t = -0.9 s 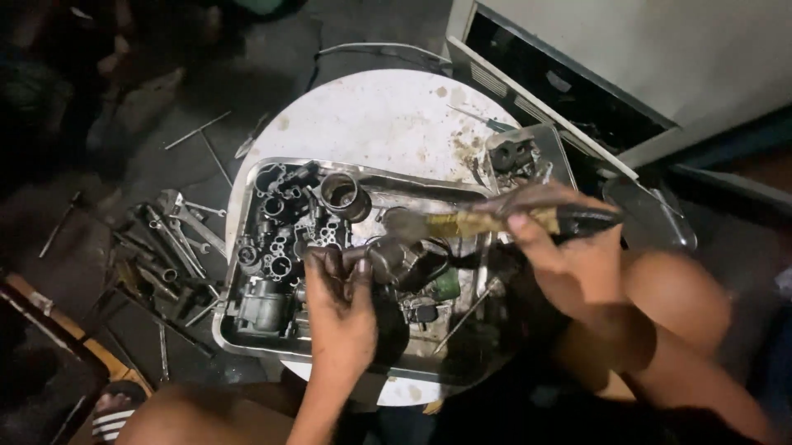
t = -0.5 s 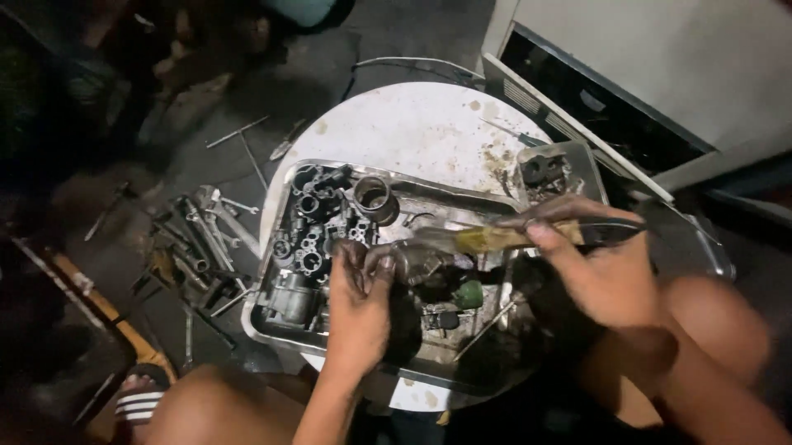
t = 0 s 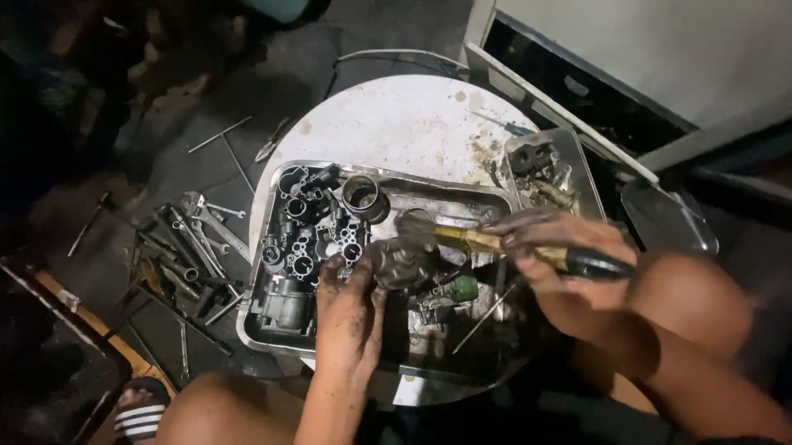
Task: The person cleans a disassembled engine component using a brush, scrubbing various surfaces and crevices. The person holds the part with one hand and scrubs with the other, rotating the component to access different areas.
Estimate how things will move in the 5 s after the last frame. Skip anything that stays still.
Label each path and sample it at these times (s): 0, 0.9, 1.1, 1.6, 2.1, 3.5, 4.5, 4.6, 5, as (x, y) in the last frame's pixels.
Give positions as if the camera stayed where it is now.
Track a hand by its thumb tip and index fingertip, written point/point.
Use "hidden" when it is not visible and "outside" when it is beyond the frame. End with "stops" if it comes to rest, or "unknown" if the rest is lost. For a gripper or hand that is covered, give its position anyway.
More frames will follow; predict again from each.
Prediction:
yellow and black handled brush: (514, 246) (402, 253) (326, 232) (341, 281) (414, 322) (419, 263) (352, 228) (335, 222) (365, 241)
greasy metal engine component: (396, 263) (351, 260) (318, 268) (263, 284) (318, 281) (328, 277) (277, 255) (267, 252) (294, 247)
left hand: (367, 267)/(344, 254) (357, 247)/(331, 243) (324, 264)/(294, 253) (258, 293)/(245, 280) (304, 293)/(294, 277) (327, 289)/(300, 248) (271, 257)/(237, 243) (257, 247)/(226, 237) (281, 248)/(250, 242)
right hand: (518, 263)/(511, 258) (384, 271)/(388, 263) (311, 268)/(316, 251) (345, 307)/(332, 284) (412, 325)/(407, 316) (420, 278)/(413, 269) (363, 239)/(355, 227) (344, 234)/(337, 221) (370, 245)/(366, 238)

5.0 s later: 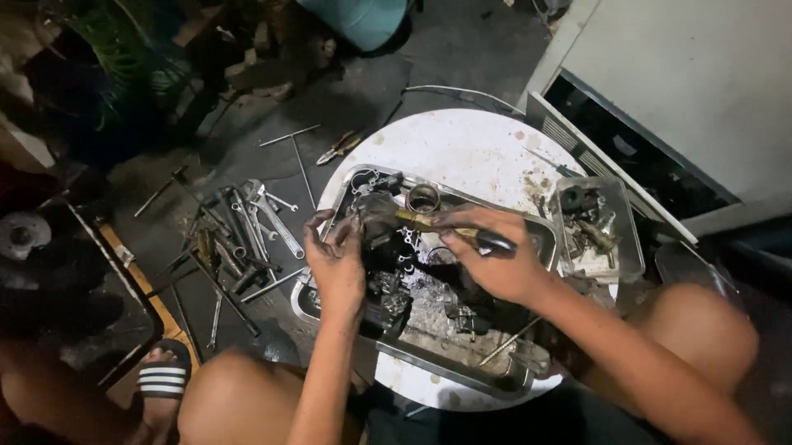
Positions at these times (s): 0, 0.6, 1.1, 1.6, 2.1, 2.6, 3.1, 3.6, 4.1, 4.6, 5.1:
yellow and black handled brush: (439, 227) (445, 220) (456, 219) (463, 219) (469, 220) (466, 226) (453, 231) (464, 233) (459, 224) (450, 246) (443, 252)
greasy metal engine component: (368, 227) (371, 236) (392, 236) (394, 240) (389, 236) (389, 238) (389, 238) (383, 236) (389, 236) (385, 236) (379, 242)
left hand: (358, 226)/(333, 216) (365, 230)/(347, 213) (372, 232)/(367, 218) (374, 231)/(375, 224) (371, 234)/(366, 220) (369, 238)/(368, 224) (370, 239)/(370, 222) (360, 235)/(362, 222) (362, 234)/(365, 222) stops
right hand: (443, 232)/(440, 226) (458, 220)/(450, 212) (459, 233)/(450, 221) (471, 233)/(462, 223) (475, 237)/(468, 225) (464, 239)/(459, 228) (462, 240)/(455, 233) (467, 246)/(463, 238) (464, 237)/(461, 231) (457, 256)/(455, 254) (451, 266)/(438, 254)

